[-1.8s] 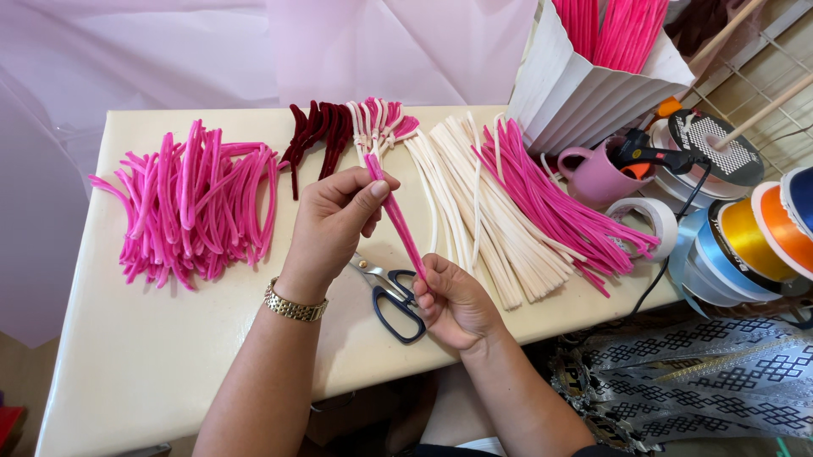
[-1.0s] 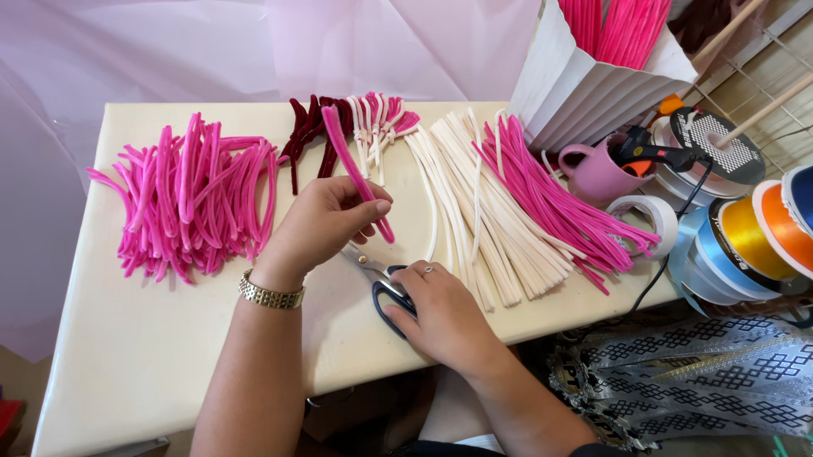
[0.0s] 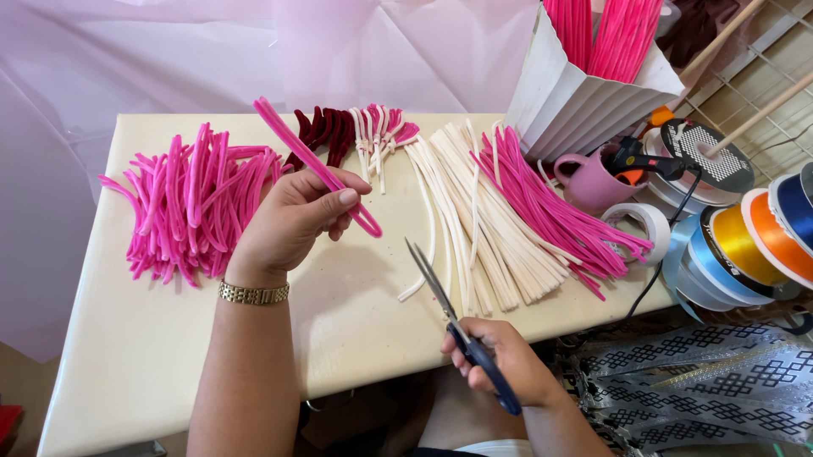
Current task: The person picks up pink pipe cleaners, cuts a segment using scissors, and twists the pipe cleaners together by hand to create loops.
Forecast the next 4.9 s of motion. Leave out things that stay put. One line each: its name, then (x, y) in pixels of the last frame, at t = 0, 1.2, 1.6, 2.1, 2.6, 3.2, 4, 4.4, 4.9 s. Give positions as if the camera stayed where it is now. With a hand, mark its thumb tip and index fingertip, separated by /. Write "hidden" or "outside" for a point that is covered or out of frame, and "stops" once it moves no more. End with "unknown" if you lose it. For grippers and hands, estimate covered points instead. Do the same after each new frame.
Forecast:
black-handled scissors: (456, 326) (437, 316) (433, 318) (436, 312) (402, 316) (396, 241) (428, 266) (430, 233) (430, 242)
pink pipe cleaner: (318, 168) (332, 177) (331, 176) hidden hidden hidden hidden hidden hidden
left hand: (353, 194)/(366, 189) (369, 204)/(379, 201) (369, 201)/(379, 201) (245, 222)/(247, 227) (306, 207)/(295, 211) (283, 207)/(276, 209) stops
right hand: (471, 375)/(446, 352) (428, 355)/(440, 352) (426, 353)/(438, 356) (427, 349)/(436, 348) (402, 347)/(439, 348) (404, 272)/(415, 258) (428, 291)/(449, 275) (419, 253)/(439, 240) (517, 211)/(515, 209)

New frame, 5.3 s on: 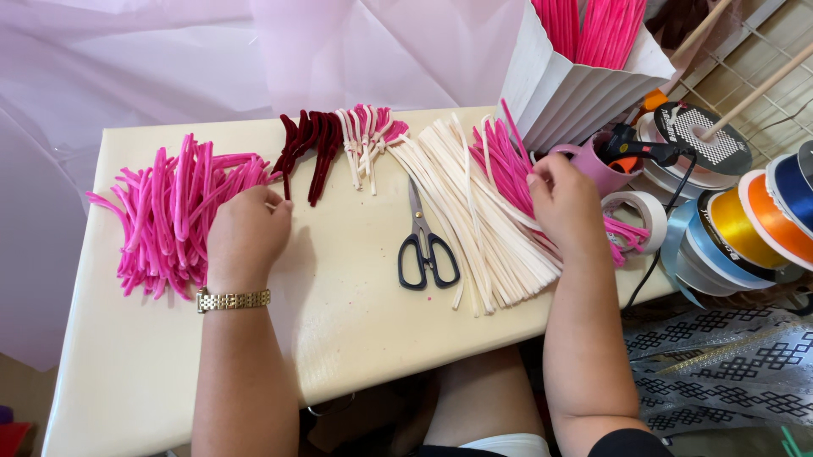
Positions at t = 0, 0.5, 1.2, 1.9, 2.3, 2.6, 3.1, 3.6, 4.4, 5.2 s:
pink pipe cleaner: (531, 163) (562, 134) (485, 183) (359, 194) (389, 210) (407, 263) (393, 231) (392, 229) (392, 229) (381, 215)
left hand: (291, 207)/(285, 212) (375, 221)/(378, 209) (385, 215)/(385, 196) (262, 151)/(276, 148) (276, 155)/(287, 153) (357, 186)/(363, 181) (389, 202)/(389, 194) (391, 195)/(390, 187) (391, 194)/(391, 186) (362, 177)/(366, 175)
right hand: (527, 180)/(530, 174) (571, 161)/(562, 157) (507, 202)/(497, 194) (471, 245)/(467, 223) (509, 237)/(508, 226) (449, 212)/(450, 206) (394, 199)/(406, 184) (397, 201)/(410, 192) (396, 200)/(410, 191) (411, 220)/(395, 240)

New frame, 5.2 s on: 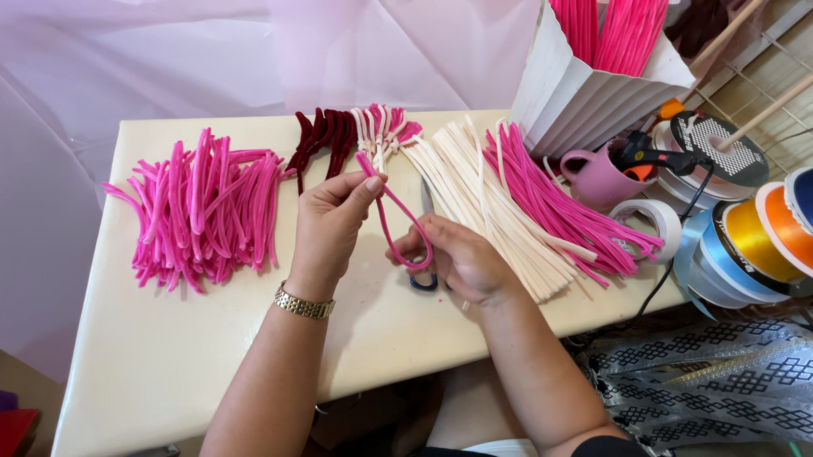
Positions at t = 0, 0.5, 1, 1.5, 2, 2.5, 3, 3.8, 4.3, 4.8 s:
black-handled scissors: (427, 216) (427, 216) (427, 216) (427, 216) (427, 216) (427, 216) (427, 216) (432, 242) (450, 258) (461, 321)
pink pipe cleaner: (396, 216) (389, 213) (384, 208) (384, 210) (379, 208) (379, 210) (379, 206) (356, 188) (335, 183) (335, 182)
left hand: (379, 177)/(383, 175) (374, 174)/(378, 172) (365, 171)/(371, 169) (363, 172)/(369, 170) (364, 174)/(370, 172) (363, 175)/(370, 173) (364, 177)/(373, 174) (390, 214)/(389, 210) (376, 210)/(380, 197) (372, 208)/(383, 195)
right hand: (426, 222)/(409, 241) (426, 253)/(422, 268) (431, 256)/(420, 267) (426, 267)/(414, 268) (420, 264)/(415, 263) (417, 268)/(418, 261) (419, 267)/(420, 261) (430, 274)/(445, 256) (471, 295)/(479, 268) (484, 367)/(452, 338)

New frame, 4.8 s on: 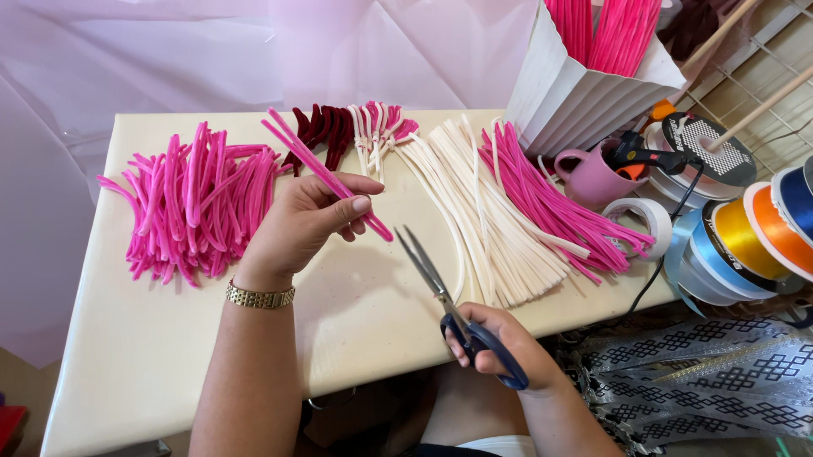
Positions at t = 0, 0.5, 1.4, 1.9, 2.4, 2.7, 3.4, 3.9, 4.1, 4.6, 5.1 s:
black-handled scissors: (453, 314) (445, 316) (437, 319) (442, 305) (412, 281) stops
pink pipe cleaner: hidden hidden hidden hidden hidden hidden (555, 183) (425, 222) (419, 232) (399, 206) (441, 250)
left hand: (367, 204)/(378, 191) (368, 203)/(379, 192) (377, 207)/(384, 208) (270, 241)/(271, 245) (282, 227)/(277, 228) (288, 217)/(286, 209) (321, 208)/(316, 200) (387, 191)/(391, 181) (358, 173)/(371, 167) (296, 154)/(312, 138) (376, 186)/(374, 173)
right hand: (476, 361)/(446, 334) (458, 363)/(443, 342) (441, 358)/(446, 353) (438, 338)/(446, 327) (418, 310)/(436, 299) (443, 295)/(440, 277) (558, 206)/(562, 201) (453, 233)/(454, 231) (442, 245)/(441, 241) (517, 259)/(517, 245) (542, 223)/(544, 215)

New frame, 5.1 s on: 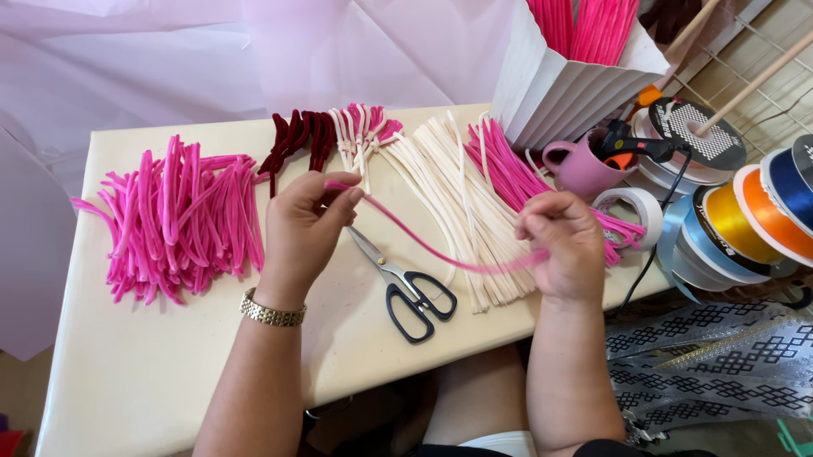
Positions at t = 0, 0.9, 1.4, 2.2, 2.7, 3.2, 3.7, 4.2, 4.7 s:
pink pipe cleaner: (429, 251) (364, 182) (364, 183) (385, 191) (394, 192) (403, 192) (418, 260) (400, 238) (400, 242)
left hand: (359, 190)/(356, 177) (278, 153)/(287, 155) (288, 157)/(295, 159) (280, 154)/(282, 167) (301, 163)/(310, 152) (297, 167)/(304, 150) (366, 192)/(367, 181) (402, 210)/(401, 202) (400, 209)/(402, 202)
right hand: (531, 218)/(533, 210) (477, 228)/(443, 213) (468, 202)/(452, 196) (506, 222)/(499, 199) (523, 213)/(516, 204) (533, 210)/(525, 201) (469, 221)/(466, 220) (406, 221)/(406, 226) (401, 232)/(401, 235)

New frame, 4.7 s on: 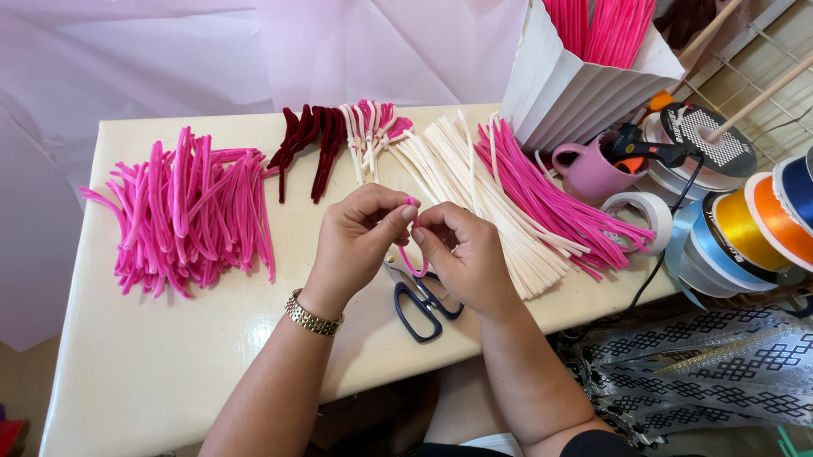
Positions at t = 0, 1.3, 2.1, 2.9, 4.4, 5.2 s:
black-handled scissors: (413, 286) (413, 286) (413, 286) (409, 280) (431, 298) (430, 293)
pink pipe cleaner: (412, 241) (379, 215) (373, 214) (364, 177) (326, 160) (318, 156)
left hand: (413, 208)/(414, 201) (344, 168)/(350, 165) (336, 168)/(340, 162) (392, 208)/(390, 205) (356, 183)/(358, 186) (351, 180)/(357, 181)
right hand: (412, 231)/(413, 234) (424, 262)/(421, 261) (419, 266)/(420, 261) (423, 299)/(432, 279) (423, 333)/(449, 317) (434, 321)/(448, 320)

